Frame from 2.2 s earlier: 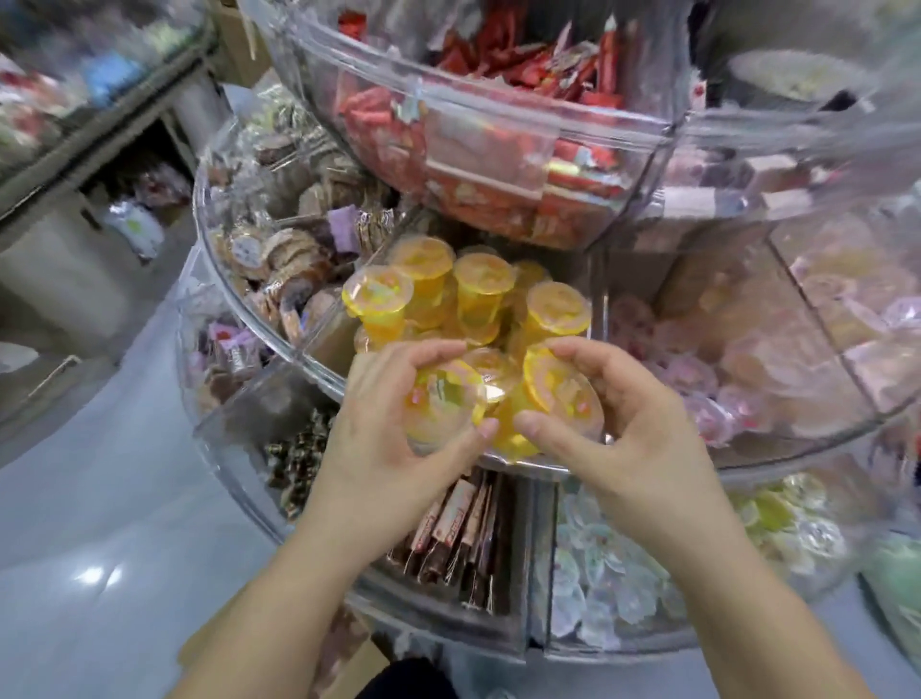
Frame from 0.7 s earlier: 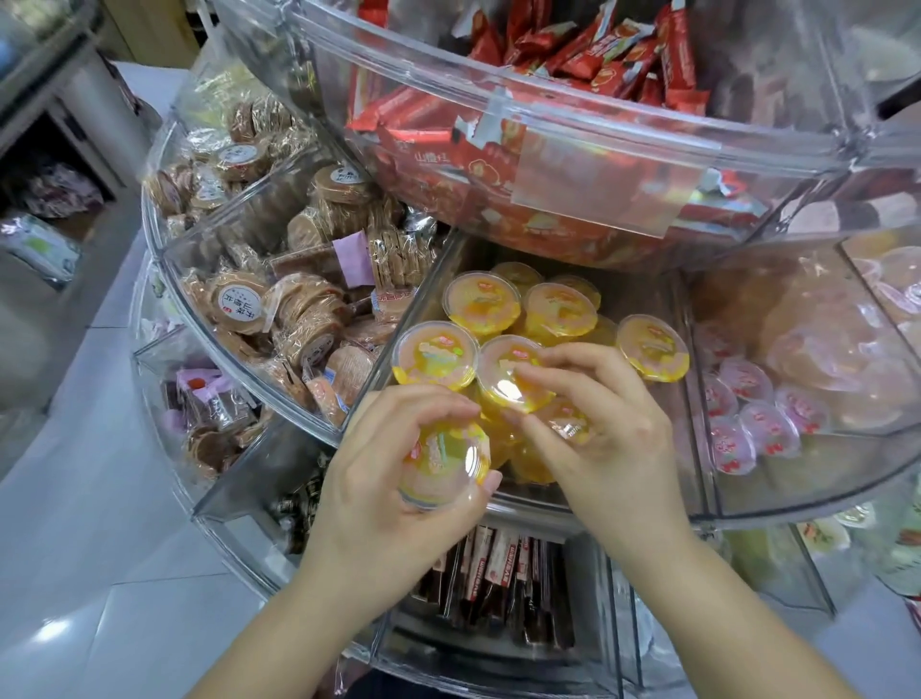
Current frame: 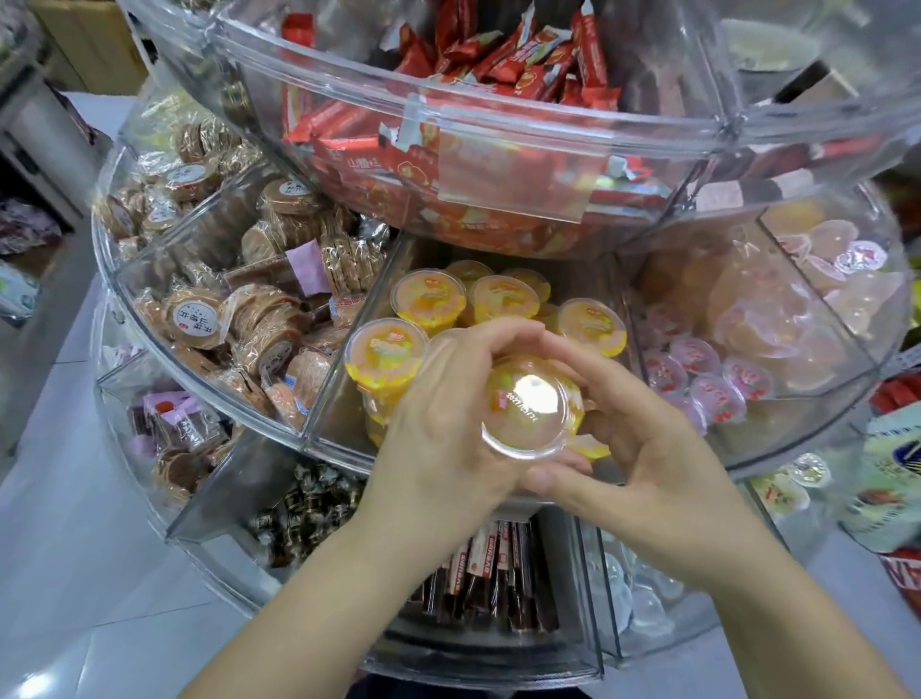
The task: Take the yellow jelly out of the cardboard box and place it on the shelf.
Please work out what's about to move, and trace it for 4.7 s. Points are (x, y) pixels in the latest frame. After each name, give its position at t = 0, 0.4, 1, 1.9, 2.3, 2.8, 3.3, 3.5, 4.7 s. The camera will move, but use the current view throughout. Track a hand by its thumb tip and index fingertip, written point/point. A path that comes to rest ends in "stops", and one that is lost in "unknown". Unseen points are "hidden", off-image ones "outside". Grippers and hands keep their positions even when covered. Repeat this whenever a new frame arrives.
yellow jelly cup: (528, 408) (610, 400) (556, 381) (552, 372) stops
yellow jelly cup: hidden hidden hidden hidden hidden (298, 691) (330, 661) (330, 677) (749, 509)
pink jelly cup: hidden hidden hidden hidden hidden hidden hidden outside (644, 565)
left hand: (601, 463)/(552, 324) (565, 436)/(549, 345) (466, 402)/(487, 360) (424, 367)/(435, 336) outside outside (345, 694)/(316, 689) outside (719, 575)/(674, 512)
right hand: (519, 478)/(525, 328) (579, 447)/(602, 358) (528, 413)/(562, 344) (564, 404)/(566, 360) outside outside (326, 678)/(334, 644) (330, 693)/(329, 660) (712, 556)/(704, 426)

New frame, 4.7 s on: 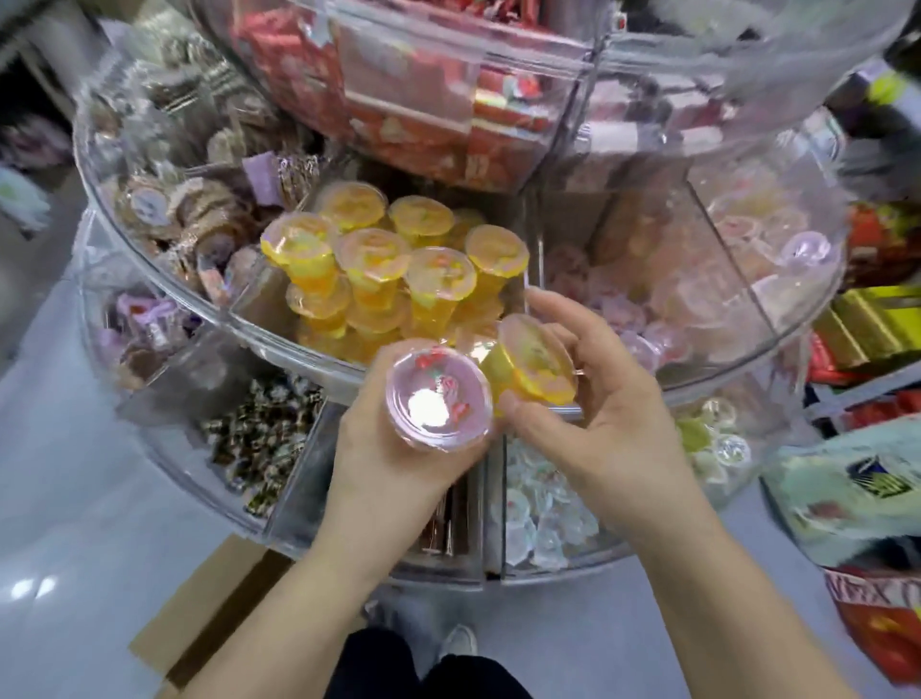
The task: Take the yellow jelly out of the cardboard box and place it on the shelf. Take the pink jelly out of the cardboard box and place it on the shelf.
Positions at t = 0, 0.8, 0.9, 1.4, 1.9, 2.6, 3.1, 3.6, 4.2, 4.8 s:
yellow jelly cup: (530, 362) (502, 305) (503, 304) (507, 298) (507, 298) (507, 298) (507, 298) (507, 298) (507, 298) hidden
pink jelly cup: (437, 399) (362, 306) (363, 305) (375, 293) (672, 253) (671, 269) (598, 241) (538, 239) (636, 211) hidden
left hand: (504, 421)/(466, 357) (400, 348)/(383, 281) (400, 348)/(386, 281) (422, 340)/(412, 268) (704, 295)/(677, 220) (662, 307)/(658, 248) (617, 307)/(578, 263) (619, 298)/(625, 269) (587, 333)/(605, 297) outside
right hand: (501, 404)/(514, 297) (480, 340)/(507, 254) (476, 339)/(509, 256) (486, 317)/(555, 245) (695, 277)/(678, 239) (670, 301)/(652, 228) (593, 258)/(588, 213) (533, 253)/(540, 234) (634, 259)/(636, 240) (279, 657)/(270, 652)

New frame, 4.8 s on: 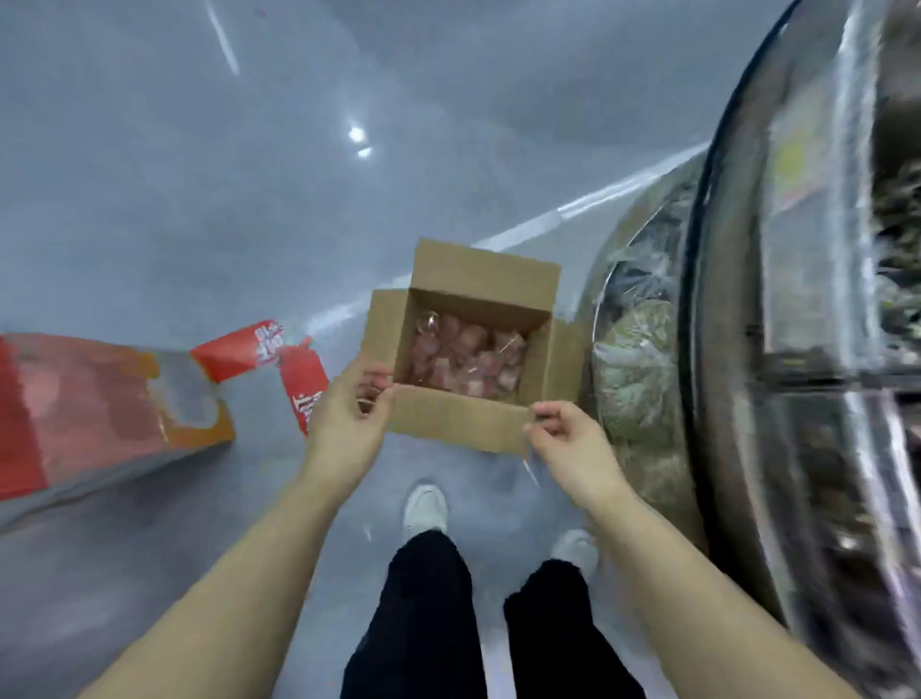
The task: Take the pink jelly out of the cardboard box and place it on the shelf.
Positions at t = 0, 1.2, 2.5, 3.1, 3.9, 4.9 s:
open cardboard box: (468, 350) (459, 521) (491, 545) stops
left hand: (392, 386)/(398, 371) (393, 569)/(389, 549) (456, 579)/(436, 563) (446, 570)/(432, 555) (537, 695)/(507, 661) unknown
right hand: (525, 427)/(521, 411) (542, 524)/(533, 485) (509, 574)/(501, 558) (511, 577)/(501, 566) (541, 683)/(549, 651) unknown

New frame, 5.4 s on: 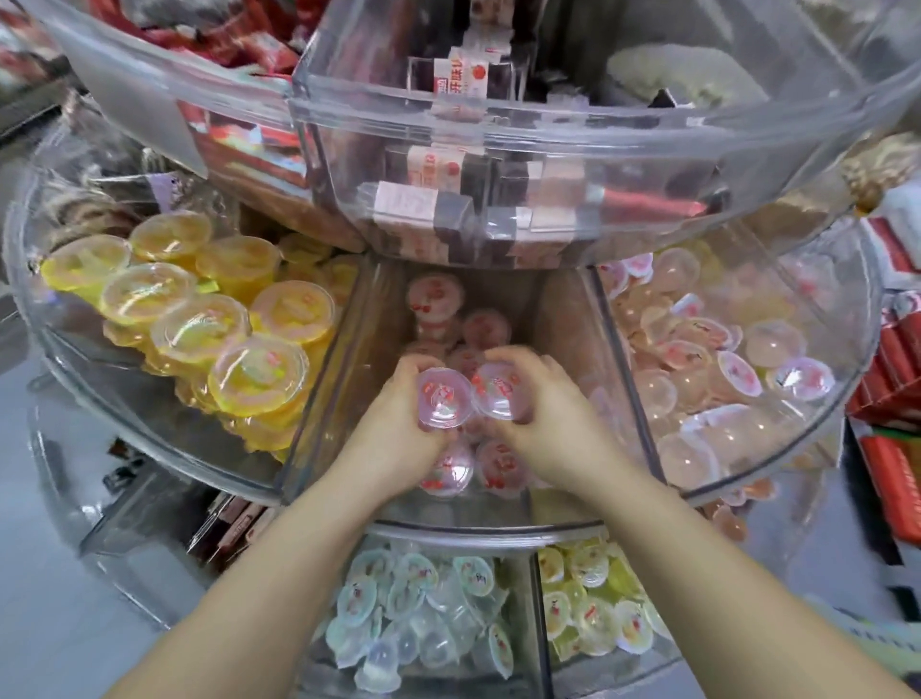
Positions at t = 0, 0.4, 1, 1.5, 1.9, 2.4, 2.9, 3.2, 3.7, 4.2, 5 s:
pink jelly cup: (443, 398) (437, 377) (436, 348) (432, 346) (417, 340) stops
pink jelly cup: (498, 391) (508, 364) (496, 305) stops
left hand: (464, 426)/(448, 370) (459, 401)/(444, 348) (435, 370)/(415, 335) (449, 378)/(424, 331) (434, 409)/(430, 343) (440, 394)/(430, 338) (282, 635)/(276, 601) outside outside outside outside
right hand: (479, 414)/(482, 344) (483, 389)/(501, 339) (468, 329)/(498, 307) (488, 364)/(504, 331) (418, 366)/(432, 334) (426, 381)/(442, 343) (382, 541)/(369, 534) outside outside outside outside

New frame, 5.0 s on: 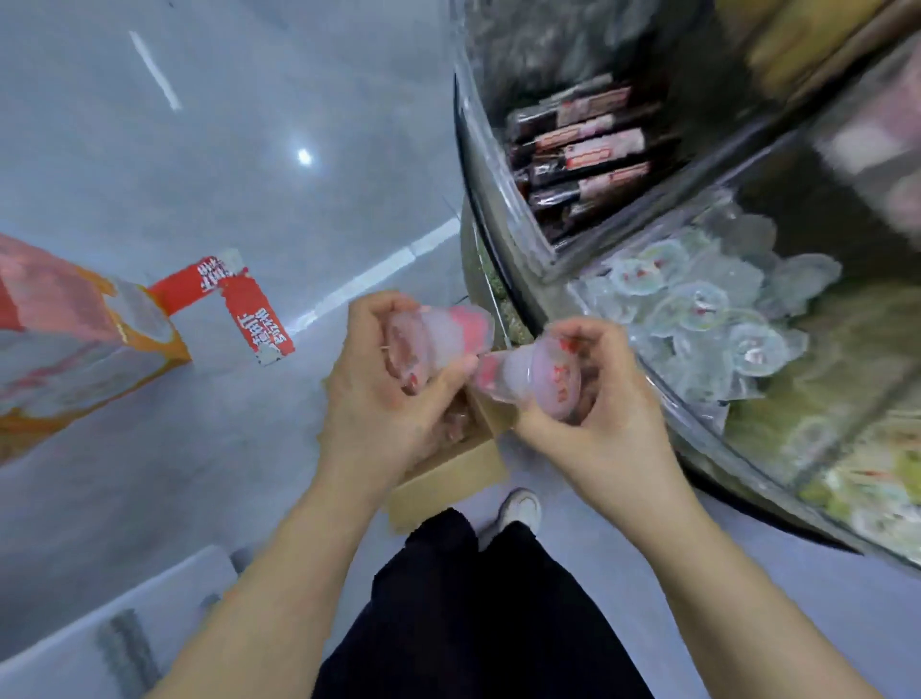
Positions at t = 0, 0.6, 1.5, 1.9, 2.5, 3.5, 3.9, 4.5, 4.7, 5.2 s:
pink jelly cup: (435, 342) outside outside outside outside outside outside stops
pink jelly cup: (535, 375) outside outside outside outside outside stops

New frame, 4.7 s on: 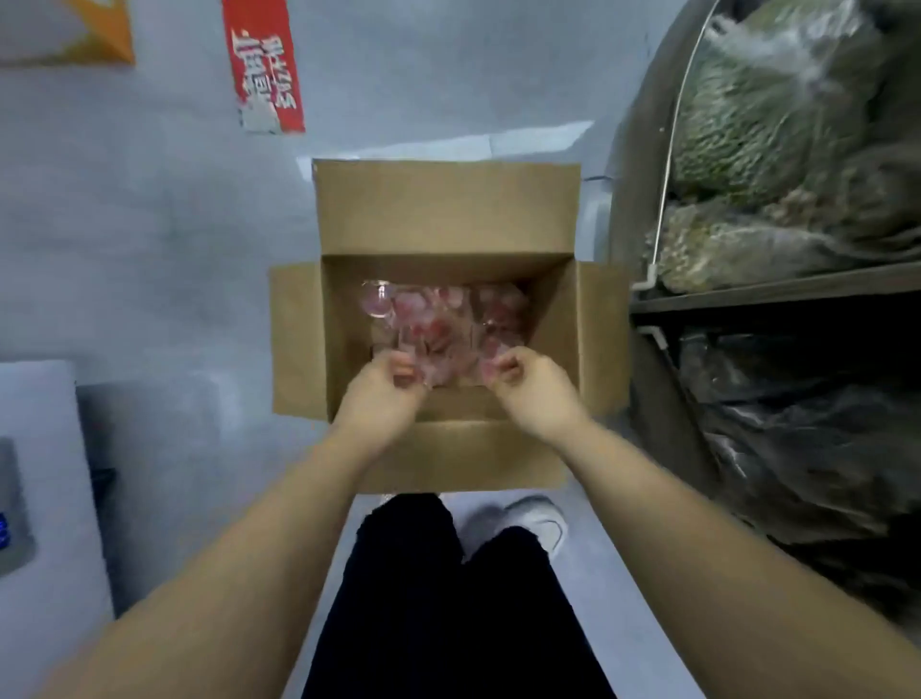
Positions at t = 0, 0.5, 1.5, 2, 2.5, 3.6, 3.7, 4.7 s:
left hand: (427, 382)/(416, 363) (426, 322)/(412, 299) unknown
right hand: (491, 380)/(490, 370) (443, 366)/(454, 343) unknown

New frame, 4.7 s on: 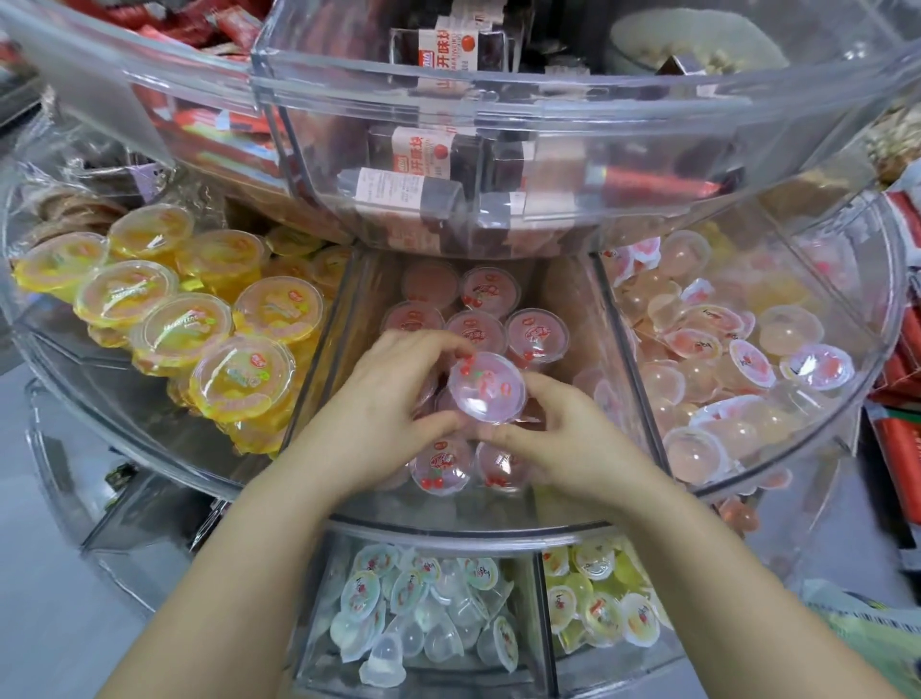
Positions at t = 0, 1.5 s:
left hand: (472, 415)/(477, 343) (432, 415)/(452, 372)
right hand: (465, 424)/(468, 383) (454, 416)/(452, 396)

